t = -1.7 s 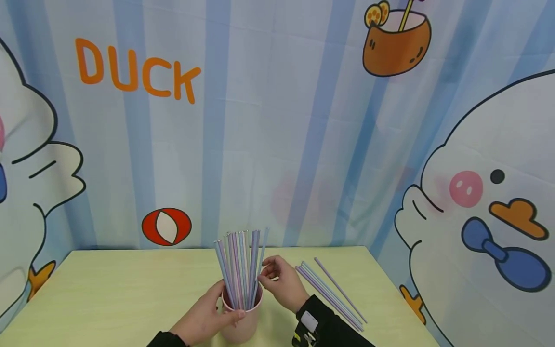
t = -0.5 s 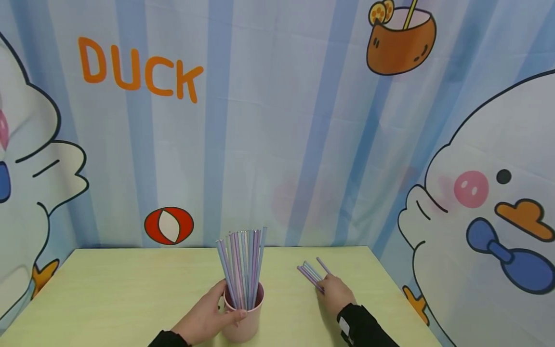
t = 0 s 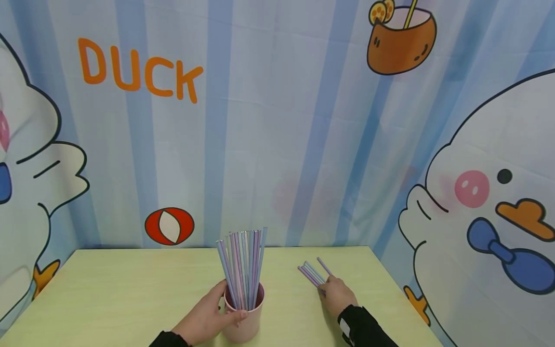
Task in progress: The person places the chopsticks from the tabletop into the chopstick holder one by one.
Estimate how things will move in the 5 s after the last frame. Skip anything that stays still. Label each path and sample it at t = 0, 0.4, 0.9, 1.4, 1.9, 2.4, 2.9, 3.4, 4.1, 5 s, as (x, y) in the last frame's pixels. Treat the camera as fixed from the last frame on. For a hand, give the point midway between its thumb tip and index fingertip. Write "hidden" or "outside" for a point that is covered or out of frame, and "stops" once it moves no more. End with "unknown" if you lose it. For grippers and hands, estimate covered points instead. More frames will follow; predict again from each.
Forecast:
purple chopstick: (317, 286) (314, 289) (307, 297) (301, 294) (293, 268) (287, 247) (276, 241) (269, 247) (263, 263) (262, 266)
right hand: (315, 283) (314, 286) (305, 290) (295, 278) (289, 248) (288, 227) (279, 221) (271, 232) (264, 253) (285, 265)

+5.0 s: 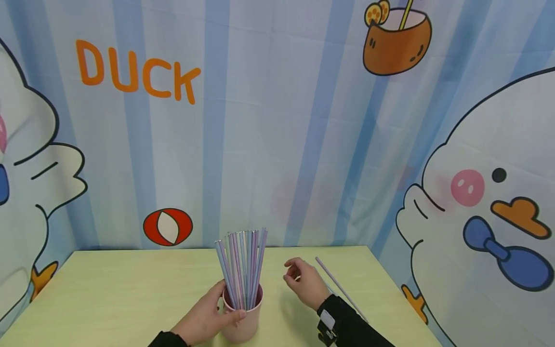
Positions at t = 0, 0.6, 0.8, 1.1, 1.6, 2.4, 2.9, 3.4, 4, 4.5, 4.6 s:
purple chopstick: (320, 287) (320, 287) (320, 287) (316, 281) (315, 282) (306, 295) (299, 289) (293, 270) (288, 248) (281, 240) (279, 241)
right hand: (283, 265) (311, 278) (314, 281) (315, 281) (314, 281) (302, 286) (292, 273) (288, 248) (290, 224) (285, 220) (282, 222)

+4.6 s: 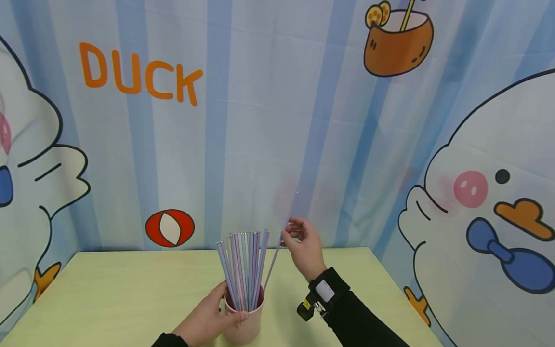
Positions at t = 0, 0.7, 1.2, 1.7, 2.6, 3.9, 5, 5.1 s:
purple chopstick: (281, 242) (267, 256) (265, 268) stops
pale green chopstick: hidden hidden (325, 287) (325, 287) (325, 287) (317, 291) (297, 284) (295, 278)
right hand: (284, 223) (270, 242) (266, 258) (274, 263) (315, 279) (313, 286) (290, 263) (289, 258)

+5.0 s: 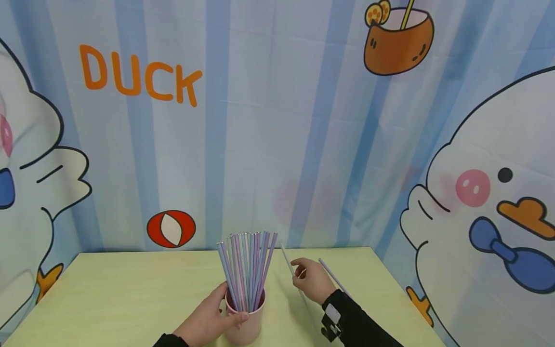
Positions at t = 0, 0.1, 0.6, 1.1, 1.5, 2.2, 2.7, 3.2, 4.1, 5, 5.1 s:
pale green chopstick: (297, 284) (295, 279) (291, 251) (287, 240) (278, 247) (267, 267) (265, 271) (265, 271) (265, 271) hidden hidden
pale green chopstick: (324, 287) (324, 287) (324, 287) (324, 287) (324, 287) (324, 287) (324, 287) (324, 287) (324, 287) (316, 292) (315, 293)
right hand: (291, 264) (290, 258) (290, 231) (291, 221) (284, 229) (269, 255) (270, 264) (297, 271) (321, 282) (316, 286) (314, 286)

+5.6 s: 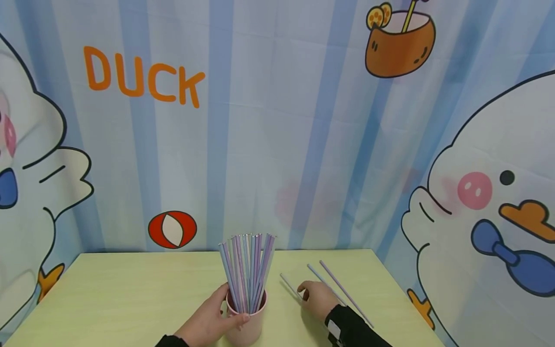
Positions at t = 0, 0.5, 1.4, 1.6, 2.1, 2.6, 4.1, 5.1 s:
pale green chopstick: (303, 301) (294, 280) (289, 245) (286, 244) (276, 253) (271, 262) (268, 271) (268, 271)
blue chopstick: (336, 295) (336, 295) (336, 295) (336, 295) (336, 295) (336, 295) (336, 295) (323, 286)
right hand: (299, 288) (291, 266) (292, 226) (290, 225) (281, 235) (274, 250) (316, 275) (324, 288)

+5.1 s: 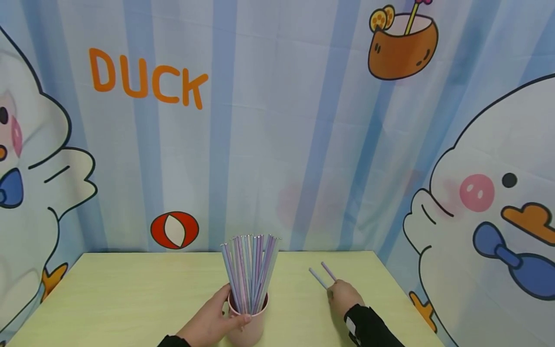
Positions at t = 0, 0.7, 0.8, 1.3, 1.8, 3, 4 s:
blue chopstick: (327, 287) (317, 302) (314, 305) (307, 295) (296, 264) (279, 255) (271, 272)
right hand: (326, 289) (313, 292) (310, 292) (298, 272) (294, 245) (281, 243) (271, 268)

